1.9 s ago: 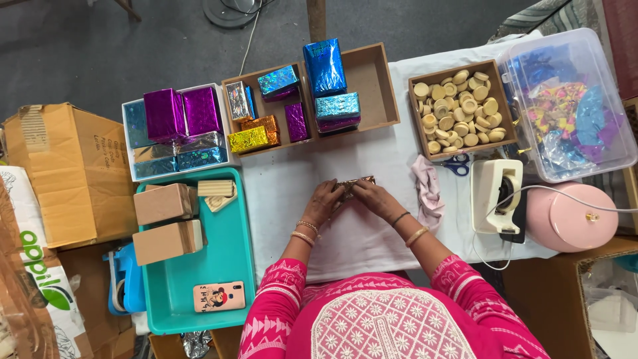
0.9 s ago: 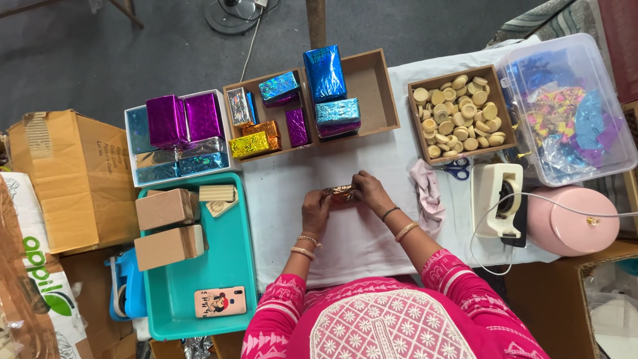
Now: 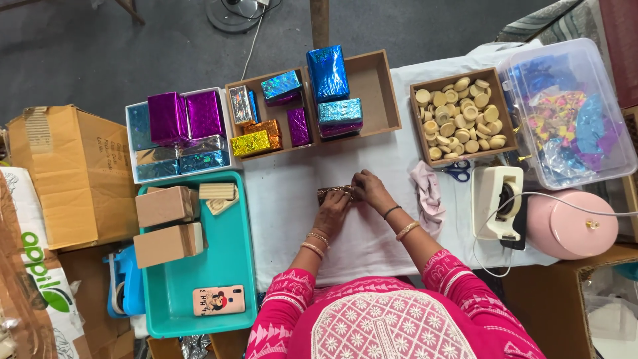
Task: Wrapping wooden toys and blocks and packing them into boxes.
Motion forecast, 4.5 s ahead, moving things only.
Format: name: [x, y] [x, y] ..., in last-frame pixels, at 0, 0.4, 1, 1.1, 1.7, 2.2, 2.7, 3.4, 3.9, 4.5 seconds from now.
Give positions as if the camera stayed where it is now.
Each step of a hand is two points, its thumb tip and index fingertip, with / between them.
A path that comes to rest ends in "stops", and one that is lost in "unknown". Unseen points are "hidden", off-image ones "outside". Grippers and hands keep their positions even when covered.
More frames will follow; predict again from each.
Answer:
right hand: [355, 189]/[355, 184] [359, 177]/[358, 174] [353, 192]/[358, 188] [353, 191]/[357, 189] [352, 197]/[355, 189] [352, 195]/[355, 189] [353, 195]/[356, 189] [356, 200]/[352, 192] [356, 190]/[358, 185] [415, 206]/[416, 203]

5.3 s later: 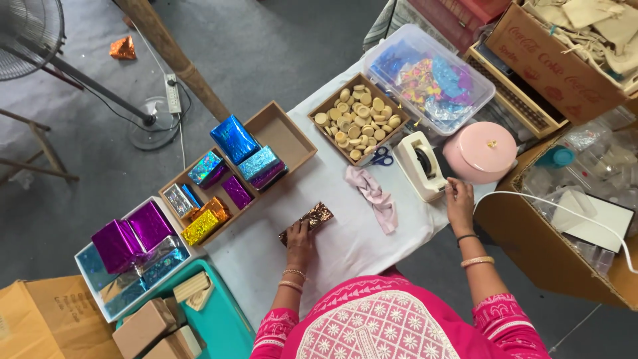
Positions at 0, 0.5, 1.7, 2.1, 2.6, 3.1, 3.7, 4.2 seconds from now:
right hand: [448, 184]/[451, 176] [440, 184]/[442, 185] [440, 192]/[442, 190] [445, 193]/[449, 190] [444, 196]/[447, 195] [442, 194]/[441, 194] [446, 191]/[448, 195] [367, 216]/[369, 213]

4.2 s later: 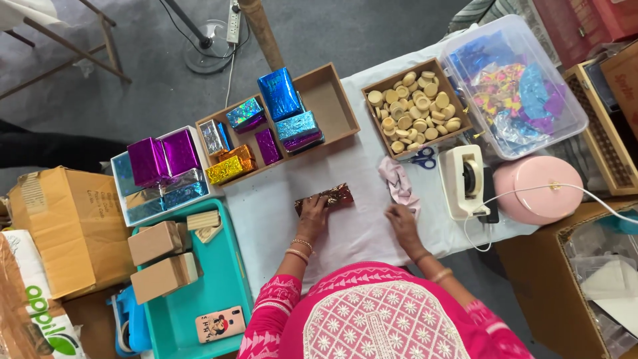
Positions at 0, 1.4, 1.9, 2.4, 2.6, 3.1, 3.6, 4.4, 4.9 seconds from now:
block wrapped in brown foil: [325, 199] [322, 201] [327, 200] [332, 195] [331, 191] [333, 184] [330, 187] stops
left hand: [327, 210]/[327, 196] [326, 210]/[324, 196] [329, 211]/[320, 193] [329, 210]/[319, 195] [336, 205]/[319, 193] [332, 192]/[326, 174] [330, 185]/[329, 179] [325, 184]/[325, 180] [324, 192]/[322, 189]
right hand: [385, 213]/[388, 210] [326, 192]/[334, 184] [346, 181]/[350, 179] [344, 209]/[358, 196] [331, 199]/[337, 185] [339, 192]/[335, 175] [336, 188]/[336, 172] [331, 188]/[330, 178] [332, 190]/[325, 178]

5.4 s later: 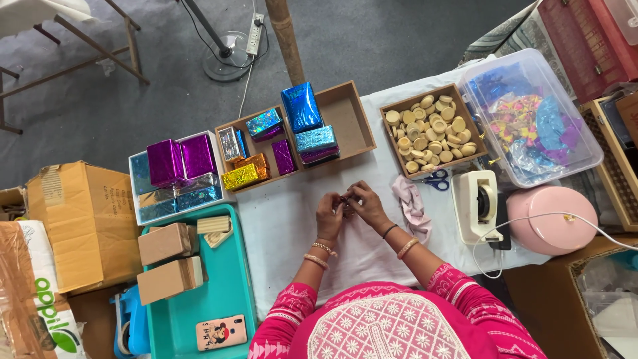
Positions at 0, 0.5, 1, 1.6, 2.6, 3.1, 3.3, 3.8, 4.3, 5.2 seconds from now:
left hand: [342, 204]/[339, 197] [343, 207]/[343, 200] [340, 212]/[345, 199] [335, 212]/[342, 199] [331, 213]/[336, 197] [331, 214]/[336, 196] [330, 214]/[336, 196] [331, 214]/[337, 197] [336, 214]/[340, 196] [337, 216]/[341, 196]
right hand: [348, 200]/[345, 196] [351, 209]/[348, 201] [352, 209]/[344, 202] [404, 225]/[402, 212] [481, 223]/[483, 224] [484, 222]/[487, 224] [482, 228]/[486, 229] [477, 234]/[477, 235] [423, 236]/[424, 236] [345, 195]/[351, 192]

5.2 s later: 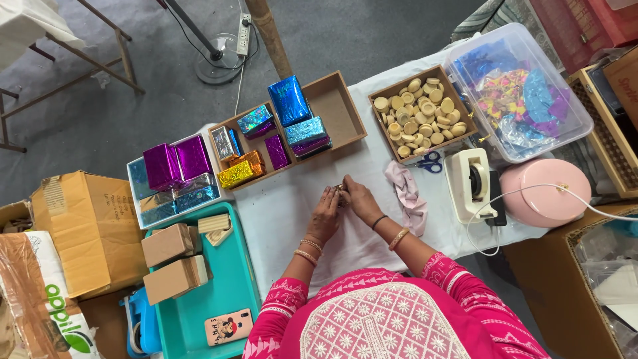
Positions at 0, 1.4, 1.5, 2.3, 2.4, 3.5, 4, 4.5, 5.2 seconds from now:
block wrapped in brown foil: [341, 194] [345, 193] [346, 188] [348, 194] [347, 194] [350, 196] [350, 195] [350, 192] [354, 191]
left hand: [335, 211]/[337, 191] [341, 197]/[340, 177] [340, 190]/[330, 174] [348, 200]/[346, 182] [347, 200]/[347, 182] [353, 200]/[349, 184] [352, 197]/[350, 185] [353, 195]/[350, 184] [355, 189]/[352, 184]
right hand: [341, 190]/[347, 186] [361, 200]/[361, 185] [369, 201]/[373, 186] [356, 198]/[350, 187] [356, 195]/[353, 189] [356, 196]/[356, 185] [358, 188]/[357, 179] [361, 187]/[355, 180] [362, 196]/[365, 184]

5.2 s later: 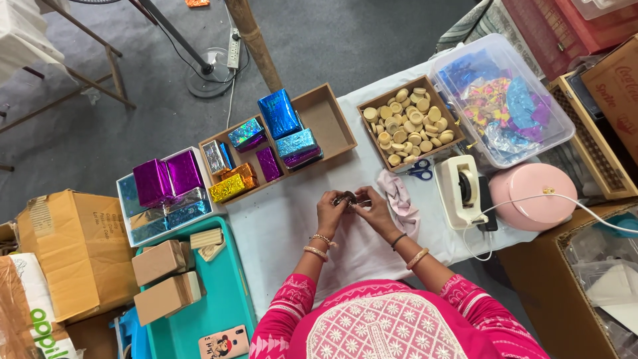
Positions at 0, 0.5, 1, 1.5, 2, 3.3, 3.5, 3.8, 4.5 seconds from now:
left hand: [347, 198]/[344, 194] [342, 196]/[341, 196] [339, 207]/[332, 206] [344, 210]/[343, 203] [342, 219]/[345, 203] [338, 220]/[339, 206] [342, 214]/[344, 204] [337, 214]/[345, 204] [334, 219]/[344, 205]
right hand: [354, 205]/[356, 194] [350, 206]/[346, 196] [348, 206]/[346, 194] [347, 206]/[343, 195] [349, 198]/[342, 186] [355, 216]/[342, 204] [354, 217]/[344, 207] [352, 217]/[344, 209] [470, 215]/[478, 205]

